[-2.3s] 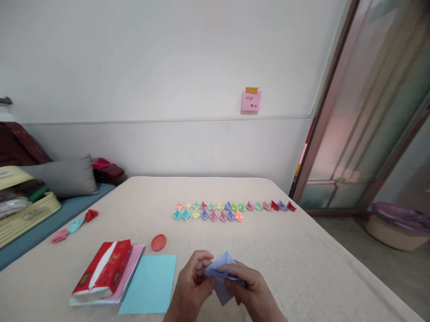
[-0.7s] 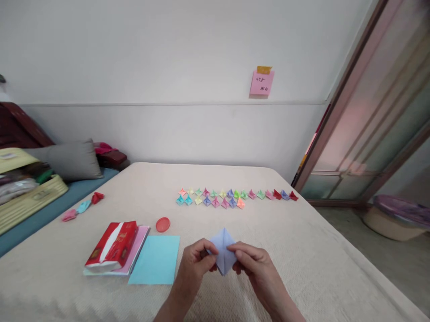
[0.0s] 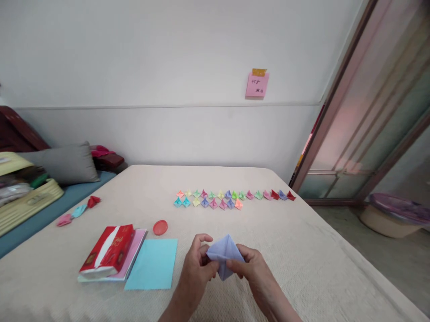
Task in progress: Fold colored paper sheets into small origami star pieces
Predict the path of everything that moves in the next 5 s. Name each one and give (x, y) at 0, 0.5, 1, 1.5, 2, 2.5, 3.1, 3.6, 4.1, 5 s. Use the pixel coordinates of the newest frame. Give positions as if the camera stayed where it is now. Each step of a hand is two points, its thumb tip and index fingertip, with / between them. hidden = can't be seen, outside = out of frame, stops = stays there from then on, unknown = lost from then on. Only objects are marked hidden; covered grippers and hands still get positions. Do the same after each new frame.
lavender origami paper: (225, 255) (227, 259) (227, 261) (228, 259) (228, 260) (226, 262) (217, 253) (217, 252) (228, 260) (216, 246)
left hand: (219, 263)/(212, 244) (218, 252)/(217, 263) (216, 249)/(218, 264) (217, 253)/(223, 254) (213, 249)/(219, 265) (220, 256)/(217, 268) (210, 249)/(207, 260) (211, 249)/(208, 260) (222, 256)/(217, 257) (219, 256)/(220, 248)
right hand: (227, 260)/(227, 260) (224, 257)/(227, 267) (223, 261)/(223, 267) (226, 256)/(225, 265) (226, 257)/(230, 268) (223, 260)/(226, 269) (230, 257)/(224, 259) (229, 252)/(230, 266) (227, 259)/(226, 263) (222, 255)/(223, 257)

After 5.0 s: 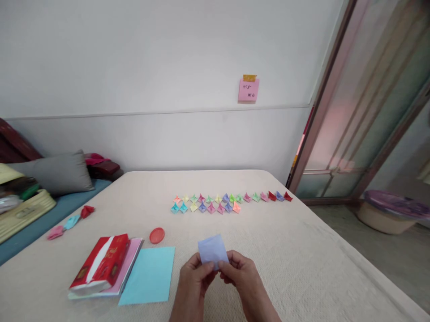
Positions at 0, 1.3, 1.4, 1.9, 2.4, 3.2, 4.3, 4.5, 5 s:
lavender origami paper: (213, 252) (216, 269) (215, 269) (217, 264) (221, 270) (217, 276) (218, 268) (214, 266) (212, 261)
left hand: (216, 263)/(217, 255) (212, 269)/(206, 266) (213, 270)/(205, 266) (215, 268)/(205, 266) (218, 275)/(219, 276) (216, 263)/(217, 275) (221, 268)/(222, 270) (217, 265)/(220, 264) (214, 261)/(213, 262)
right hand: (220, 262)/(220, 264) (228, 268)/(221, 273) (227, 267)/(221, 273) (230, 274)/(224, 280) (226, 264)/(222, 277) (221, 268)/(222, 284) (223, 258)/(223, 277) (224, 259)/(226, 279) (225, 259)/(231, 277)

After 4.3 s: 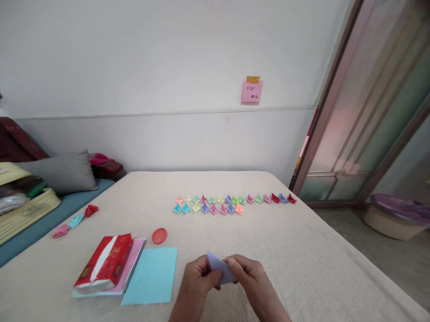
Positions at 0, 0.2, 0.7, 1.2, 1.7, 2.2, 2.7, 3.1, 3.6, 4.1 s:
lavender origami paper: (221, 270) (217, 267) (215, 263) (216, 258) (216, 260) (214, 258) (216, 260) (219, 262) (220, 266) (222, 267)
left hand: (224, 270)/(225, 272) (220, 267)/(223, 266) (217, 263)/(216, 264) (212, 260)/(211, 253) (207, 258)/(205, 252) (206, 256)/(204, 253) (206, 261)/(208, 258) (207, 265)/(211, 261) (210, 267)/(214, 264) (213, 268)/(218, 266)
right hand: (227, 260)/(226, 279) (227, 261)/(229, 281) (228, 261)/(234, 279) (231, 266)/(226, 258) (231, 269)/(224, 259) (231, 272)/(222, 257) (234, 271)/(226, 256) (236, 269)/(227, 259) (234, 271)/(227, 270) (236, 268)/(231, 271)

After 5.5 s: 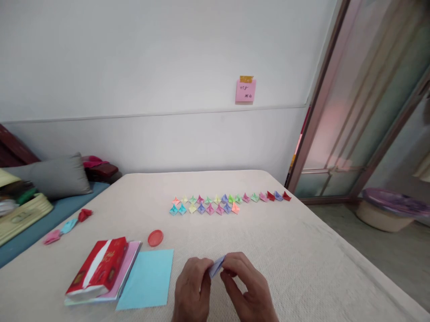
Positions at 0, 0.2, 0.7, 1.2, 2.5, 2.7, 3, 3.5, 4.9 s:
lavender origami paper: (216, 267) (218, 268) (230, 280) (223, 290) (219, 275) (218, 272) (219, 269) (221, 271) (217, 267)
left hand: (206, 270)/(213, 266) (208, 271)/(215, 266) (222, 279)/(228, 266) (223, 285)/(222, 288) (217, 270)/(220, 274) (219, 271)/(212, 271) (216, 268)/(210, 262) (216, 266)/(206, 276) (209, 262)/(208, 256)
right hand: (227, 272)/(222, 275) (226, 272)/(222, 278) (232, 278)/(233, 284) (235, 298)/(226, 293) (222, 269)/(228, 279) (219, 268)/(229, 273) (222, 264)/(229, 257) (220, 262)/(221, 274) (222, 266)/(222, 257)

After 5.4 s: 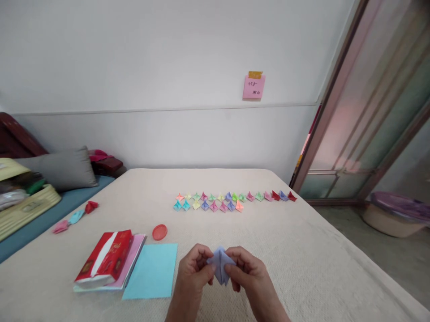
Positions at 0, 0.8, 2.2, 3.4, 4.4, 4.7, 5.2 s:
left hand: (217, 264)/(214, 260) (217, 264)/(219, 260) (219, 256)/(224, 271) (221, 264)/(222, 264) (221, 263)/(221, 264) (221, 261)/(221, 261) (222, 263)/(221, 264)
right hand: (225, 265)/(223, 260) (232, 265)/(230, 265) (225, 264)/(229, 269) (223, 265)/(226, 265) (228, 270)/(221, 259) (227, 269)/(218, 260) (224, 264)/(222, 267)

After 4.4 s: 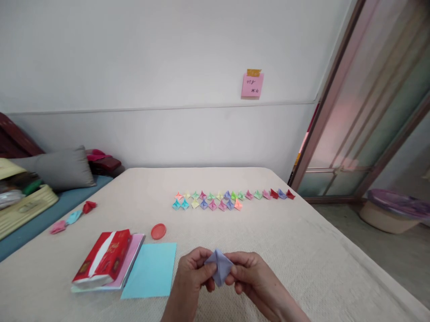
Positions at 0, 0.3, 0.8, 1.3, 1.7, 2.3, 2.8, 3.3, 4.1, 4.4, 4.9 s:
lavender origami paper: (219, 267) (219, 264) (220, 265) (221, 268) (220, 266) (218, 260) (218, 261) (220, 264) (223, 261) (222, 266) (234, 264)
left hand: (220, 261)/(219, 262) (220, 260)/(220, 259) (221, 262)/(220, 263) (215, 273)/(223, 272) (216, 273)/(223, 275) (219, 268)/(213, 270) (223, 267)/(211, 259) (224, 270)/(211, 254) (227, 268)/(214, 246) (224, 274)/(214, 247) (219, 274)/(219, 252)
right hand: (227, 269)/(219, 257) (226, 267)/(217, 259) (223, 262)/(220, 265) (229, 269)/(229, 271) (230, 271)/(225, 270) (223, 264)/(228, 258) (226, 259)/(232, 257) (224, 265)/(230, 254) (225, 263)/(233, 251) (225, 272)/(227, 249) (234, 264)/(237, 247)

